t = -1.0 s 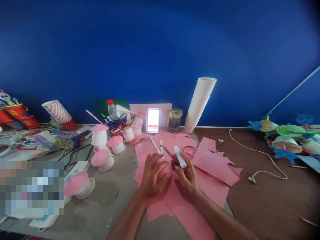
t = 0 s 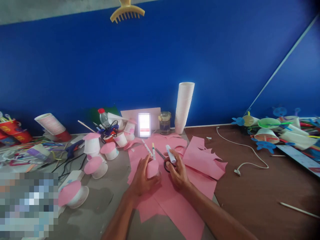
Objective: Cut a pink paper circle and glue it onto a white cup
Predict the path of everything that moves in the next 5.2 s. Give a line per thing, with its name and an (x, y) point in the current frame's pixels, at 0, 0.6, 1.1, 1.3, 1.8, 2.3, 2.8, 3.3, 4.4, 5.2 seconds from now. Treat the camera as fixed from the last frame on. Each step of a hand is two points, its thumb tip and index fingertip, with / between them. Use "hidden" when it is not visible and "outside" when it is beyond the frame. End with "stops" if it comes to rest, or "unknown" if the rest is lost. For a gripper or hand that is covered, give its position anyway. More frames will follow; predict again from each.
pink paper circle: (153, 169) (155, 173) (154, 170) (154, 170) (154, 171) (154, 171) (154, 171) (153, 170) (157, 168) (172, 156)
white and blue glue tube: (170, 155) (163, 161) (165, 160) (165, 160) (165, 159) (166, 159) (164, 159) (162, 159) (168, 153) (164, 151)
left hand: (158, 176)/(151, 154) (159, 178)/(157, 160) (155, 173)/(156, 161) (156, 172)/(155, 160) (156, 173)/(155, 160) (157, 174)/(154, 160) (158, 174)/(155, 160) (161, 179)/(148, 153) (161, 180)/(145, 152) (154, 170)/(147, 154)
right hand: (168, 162)/(169, 151) (164, 170)/(161, 157) (164, 169)/(162, 157) (164, 169)/(161, 157) (164, 167)/(162, 157) (165, 165)/(164, 156) (161, 165)/(162, 157) (159, 165)/(161, 156) (164, 166)/(168, 149) (177, 152)/(169, 149)

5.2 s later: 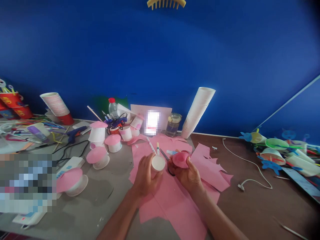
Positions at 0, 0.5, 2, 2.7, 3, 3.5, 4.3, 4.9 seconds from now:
pink paper circle: (181, 159) (179, 162) (164, 173) (163, 174) (161, 174) (157, 176) (158, 177) (158, 174)
short white paper cup: (158, 165) (144, 157) stops
white and blue glue tube: (173, 153) (169, 156) (172, 162) (174, 163) (179, 165) (165, 176) (164, 173) (165, 171)
left hand: (160, 170)/(156, 153) (147, 161)/(140, 147) (163, 169)/(164, 167) (162, 165)/(164, 167) (159, 164)/(161, 166) (157, 162)/(162, 166) (156, 161)/(161, 164) (158, 164)/(161, 163)
right hand: (187, 156)/(178, 151) (184, 156)/(176, 153) (169, 169)/(170, 159) (172, 167)/(172, 158) (180, 168)/(178, 161) (163, 178)/(160, 170) (163, 175)/(158, 171) (164, 172)/(161, 167)

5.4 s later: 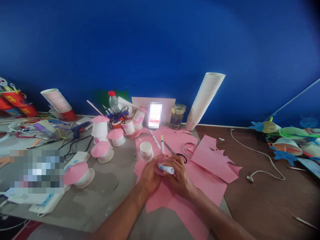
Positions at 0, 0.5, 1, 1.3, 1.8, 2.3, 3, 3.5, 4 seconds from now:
white and blue glue tube: (166, 169) (173, 163) (174, 162) (169, 165) (167, 171) (169, 173) (169, 167) (173, 163) (174, 163)
right hand: (166, 170)/(161, 166) (174, 163)/(171, 163) (174, 163)/(171, 160) (168, 167)/(164, 162) (166, 172)/(161, 168) (167, 176)/(163, 175) (168, 168)/(164, 162) (172, 164)/(169, 162) (173, 163)/(171, 160)

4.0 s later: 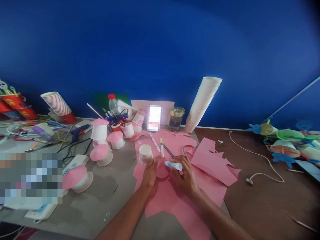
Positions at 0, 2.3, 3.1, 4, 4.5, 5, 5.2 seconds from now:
white and blue glue tube: (174, 165) (172, 170) (175, 168) (180, 163) (166, 173) (176, 163) (182, 158)
right hand: (173, 166)/(171, 163) (169, 171)/(167, 170) (174, 169)/(171, 167) (180, 163)/(178, 161) (163, 175)/(161, 172) (178, 162)/(175, 161) (186, 156)/(181, 156)

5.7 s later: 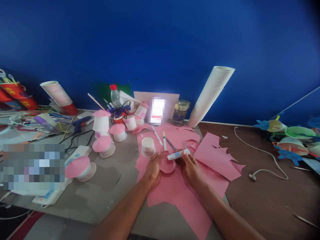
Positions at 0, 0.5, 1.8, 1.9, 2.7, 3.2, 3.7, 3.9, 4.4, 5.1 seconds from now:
pink paper circle: (167, 163) (168, 162) (168, 159) (168, 159) (169, 159) (169, 156) (166, 157) (165, 156) (167, 159) (166, 159)
white and blue glue tube: (178, 154) (177, 155) (180, 152) (180, 152) (181, 154) (180, 155) (175, 160) (174, 161) (178, 158) (173, 162)
right hand: (183, 151)/(177, 153) (179, 153)/(174, 154) (183, 151)/(179, 151) (182, 151)/(179, 151) (184, 154)/(179, 151) (180, 155)/(177, 152) (174, 161)/(171, 155) (174, 163)/(170, 155) (177, 159)/(175, 154) (173, 163)/(170, 159)

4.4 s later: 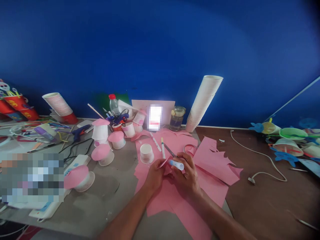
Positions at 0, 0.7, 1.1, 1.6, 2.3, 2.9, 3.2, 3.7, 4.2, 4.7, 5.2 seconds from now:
pink paper circle: (166, 165) (164, 165) (168, 168) (164, 164) (165, 165) (171, 171) (172, 172) (169, 167) (168, 168) stops
white and blue glue tube: (176, 164) (171, 168) (178, 162) (172, 168) (173, 169) (185, 157) (182, 155) (180, 157) (187, 157) (176, 165) (175, 169)
left hand: (170, 167)/(170, 162) (171, 166)/(172, 166) (172, 170)/(173, 168) (172, 169)/(171, 172) (172, 170)/(171, 173) (171, 174)/(173, 171) (171, 175)/(174, 173) (167, 164)/(168, 163) unknown
right hand: (175, 165)/(172, 159) (171, 169)/(168, 165) (177, 162)/(174, 158) (171, 170)/(168, 165) (173, 169)/(170, 165) (183, 158)/(183, 153) (179, 159)/(179, 151) (176, 161)/(177, 153) (186, 158)/(183, 154) (173, 164)/(171, 161) (175, 169)/(172, 166)

